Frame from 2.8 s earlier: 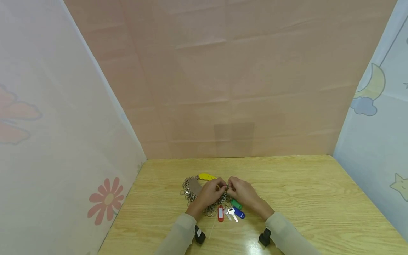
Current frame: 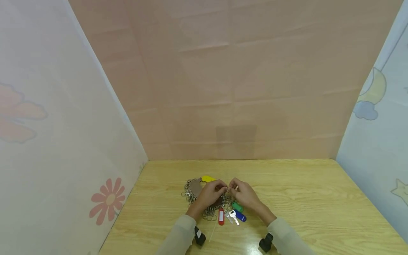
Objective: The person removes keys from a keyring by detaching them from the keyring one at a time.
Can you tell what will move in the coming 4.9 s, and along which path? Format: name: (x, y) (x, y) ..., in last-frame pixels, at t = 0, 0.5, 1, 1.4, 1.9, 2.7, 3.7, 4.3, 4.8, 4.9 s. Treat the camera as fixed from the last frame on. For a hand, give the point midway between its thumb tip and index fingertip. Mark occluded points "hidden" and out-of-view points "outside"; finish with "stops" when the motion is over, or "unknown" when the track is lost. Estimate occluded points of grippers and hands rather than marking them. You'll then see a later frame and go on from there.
right hand: (233, 192) (232, 192) (232, 192) (232, 192) (232, 192) (233, 194) (232, 192) (235, 191) (240, 188) (241, 187)

